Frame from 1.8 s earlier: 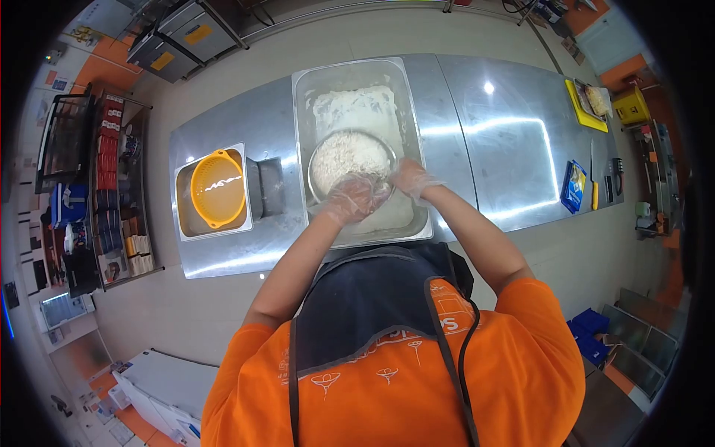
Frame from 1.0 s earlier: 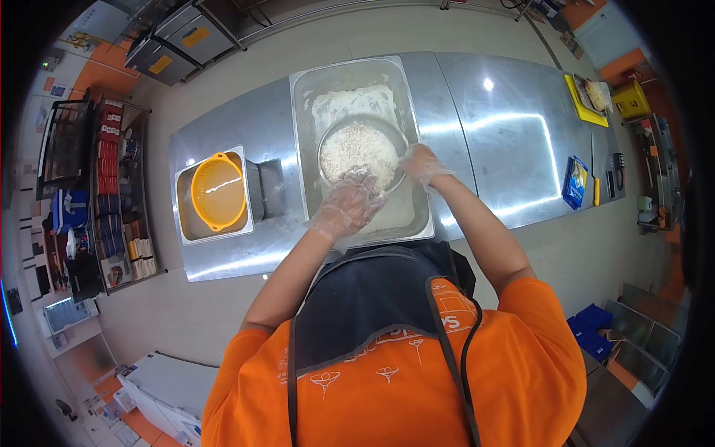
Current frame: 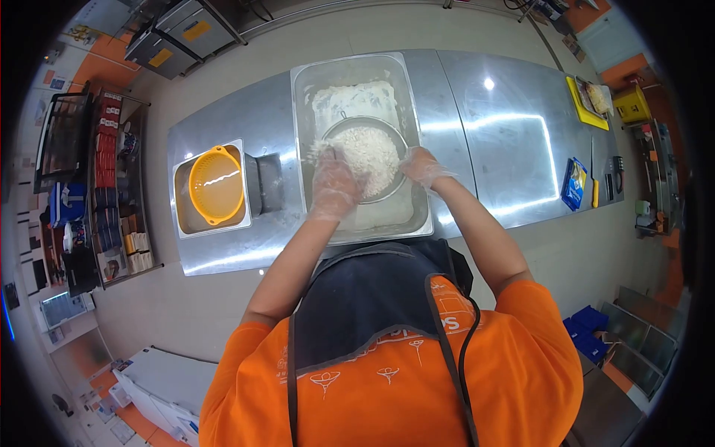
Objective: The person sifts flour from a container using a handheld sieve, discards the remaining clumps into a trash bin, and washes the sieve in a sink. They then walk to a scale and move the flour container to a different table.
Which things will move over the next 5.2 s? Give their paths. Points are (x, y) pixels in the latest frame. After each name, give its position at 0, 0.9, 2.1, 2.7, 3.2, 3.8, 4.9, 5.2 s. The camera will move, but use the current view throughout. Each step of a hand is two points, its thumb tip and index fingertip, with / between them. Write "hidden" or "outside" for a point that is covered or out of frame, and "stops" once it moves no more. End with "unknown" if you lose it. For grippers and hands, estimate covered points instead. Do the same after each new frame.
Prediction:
metal mesh sieve with red handle: (364, 159) (359, 166) (355, 165) (366, 145) (362, 144) (369, 117) (339, 169) (342, 156)
left hand: (370, 174)/(342, 151) (392, 182)/(370, 159) (392, 190)/(369, 167) (403, 208)/(378, 190) (399, 194)/(375, 175) (352, 199)/(347, 171) (366, 166)/(337, 144) (364, 170)/(361, 149)
right hand: (402, 165)/(408, 166) (399, 170)/(404, 168) (396, 176)/(403, 173) (400, 159)/(407, 156) (399, 158)/(407, 157) (408, 123)/(415, 123) (380, 173)/(389, 171) (381, 171)/(389, 171)

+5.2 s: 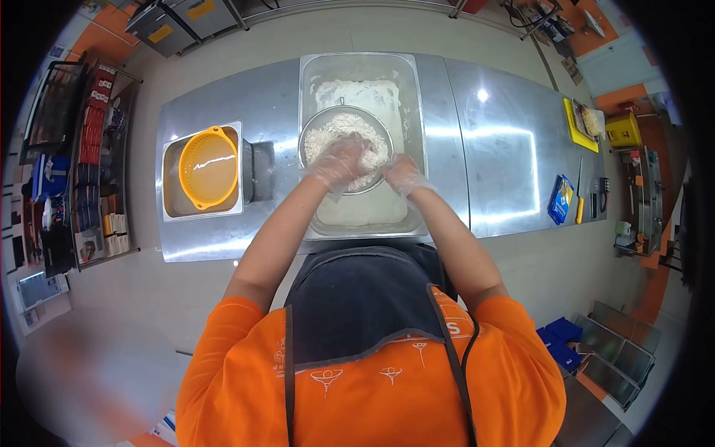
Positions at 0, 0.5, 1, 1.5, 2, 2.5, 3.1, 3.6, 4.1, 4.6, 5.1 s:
metal mesh sieve with red handle: (346, 150) (359, 148) (372, 150) (370, 149) (366, 159) (353, 159) (361, 165) (363, 152) (353, 167) (376, 177) (371, 164)
left hand: (369, 166)/(368, 144) (372, 178)/(371, 148) (382, 169)/(383, 151) (371, 168)/(372, 153) (380, 166)/(377, 139) (374, 161)/(378, 146) (376, 174)/(375, 144) (377, 166)/(368, 138) (374, 168)/(375, 149) (398, 186)/(389, 157) (396, 187)/(385, 163)
right hand: (385, 169)/(392, 169) (395, 168)/(401, 167) (409, 162)/(414, 159) (405, 163)/(412, 160) (406, 167)/(412, 166) (395, 175)/(402, 166) (402, 172)/(407, 171) (400, 172)/(406, 168) (389, 180)/(397, 179) (412, 180)/(414, 181) (411, 167)/(414, 164)

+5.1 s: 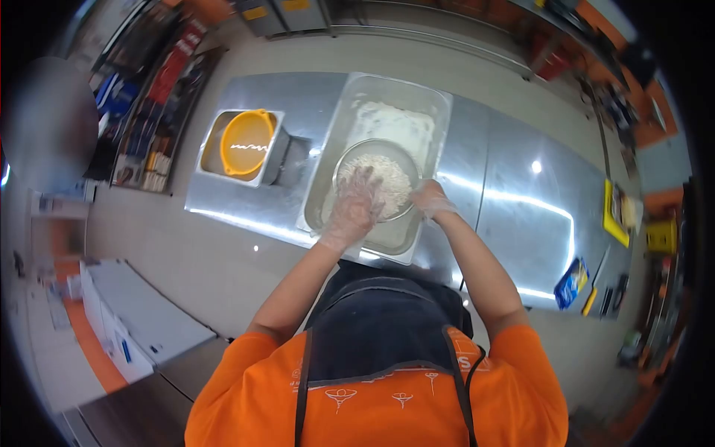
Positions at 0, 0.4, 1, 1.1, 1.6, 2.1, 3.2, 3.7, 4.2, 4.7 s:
metal mesh sieve with red handle: (377, 180) (398, 136) (427, 212) (443, 245) (540, 386) (592, 392) (657, 330) (670, 305) (680, 269) hidden
left hand: (382, 202)/(378, 176) (351, 238)/(351, 217) (337, 268)/(339, 254) (364, 275)/(371, 265) (550, 382)/(551, 390) (603, 387)/(598, 396) (661, 324)/(660, 329) (676, 303)/(675, 307) (683, 264)/(682, 265) unknown
right hand: (412, 194)/(418, 193) (423, 164)/(429, 166) (445, 263)/(450, 263) (460, 302)/(462, 300) (533, 415)/(531, 411) (585, 416)/(580, 415) (656, 345)/(654, 345) (671, 318)/(668, 319) (681, 279)/(679, 279) unknown

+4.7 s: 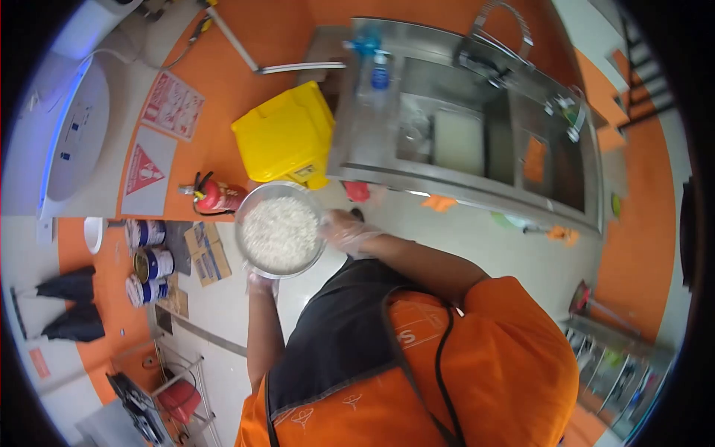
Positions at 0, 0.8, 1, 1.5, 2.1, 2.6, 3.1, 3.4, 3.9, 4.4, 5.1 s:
metal mesh sieve with red handle: (281, 229) (359, 117) (336, 123) (287, 117) (279, 136) (277, 123) (312, 109) (359, 119) stops
yellow pedal bin lid: (284, 131) (268, 95) (261, 86) stops
black bin liner: hidden (286, 103) (285, 107) (265, 134) (287, 114) (304, 116) (282, 117) (290, 124) stops
left hand: (250, 239)/(265, 226) (308, 142)/(313, 149) (301, 149)/(299, 151) (292, 158)/(291, 155) (288, 147)/(290, 143) (288, 152)/(291, 147) (288, 146)/(287, 146) (289, 145)/(289, 144) (282, 137)/(282, 135) (285, 127)/(284, 129) (283, 129)/(283, 130)
right hand: (321, 230)/(329, 228) (374, 123)/(381, 131) (352, 128)/(359, 134) (297, 115)/(302, 116) (291, 139)/(292, 132) (289, 132)/(292, 125) (331, 124)/(332, 115) (366, 137)/(370, 125) (299, 110)/(299, 111) (288, 141)/(293, 142) (270, 128)/(276, 128)

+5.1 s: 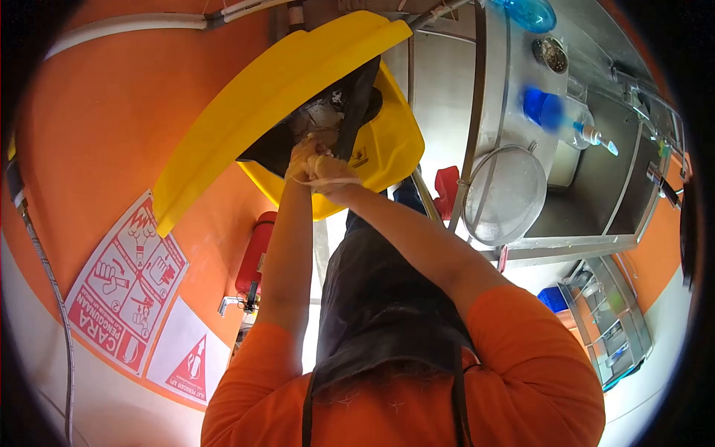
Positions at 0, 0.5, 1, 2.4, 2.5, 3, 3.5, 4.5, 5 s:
left hand: (321, 143)/(319, 142) (334, 178)/(315, 167) (326, 164)/(329, 159) (417, 257)/(416, 246) (415, 261)/(410, 252) (456, 301)/(452, 299) (523, 280)/(515, 281) unknown
right hand: (309, 176)/(318, 166) (316, 155)/(317, 150) (318, 153)/(314, 151) (595, 272)/(600, 267) (614, 259)/(616, 256) (610, 275)/(613, 270) (673, 190)/(671, 186) (637, 190)/(634, 191) (651, 176)/(650, 176)

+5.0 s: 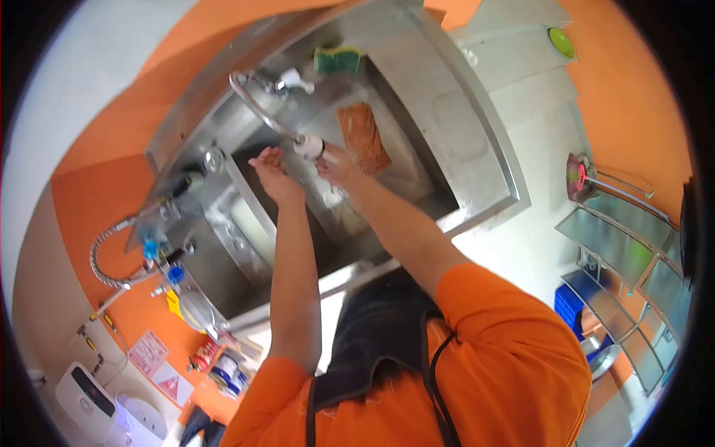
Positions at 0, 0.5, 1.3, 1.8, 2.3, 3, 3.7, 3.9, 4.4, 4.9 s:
metal mesh sieve with red handle: (195, 312) (195, 312) (195, 312) (195, 312) (195, 312) (195, 312) (195, 312) (203, 338) (321, 423) outside
left hand: (260, 160)/(280, 151) (332, 123)/(339, 122) (315, 139)/(321, 140) (355, 156)/(344, 149) (314, 206)/(305, 195) (299, 373)/(298, 373) (455, 373)/(458, 366) (468, 352)/(470, 344) (500, 375)/(502, 369) (506, 402)/(507, 398)
right hand: (318, 149)/(316, 152) (337, 136)/(342, 132) (311, 145)/(316, 141) (304, 95)/(306, 97) (364, 188)/(364, 188) (237, 340)/(242, 337) (222, 329)/(223, 324) (224, 353)/(227, 351) (337, 420)/(338, 417) (435, 445)/(435, 444)

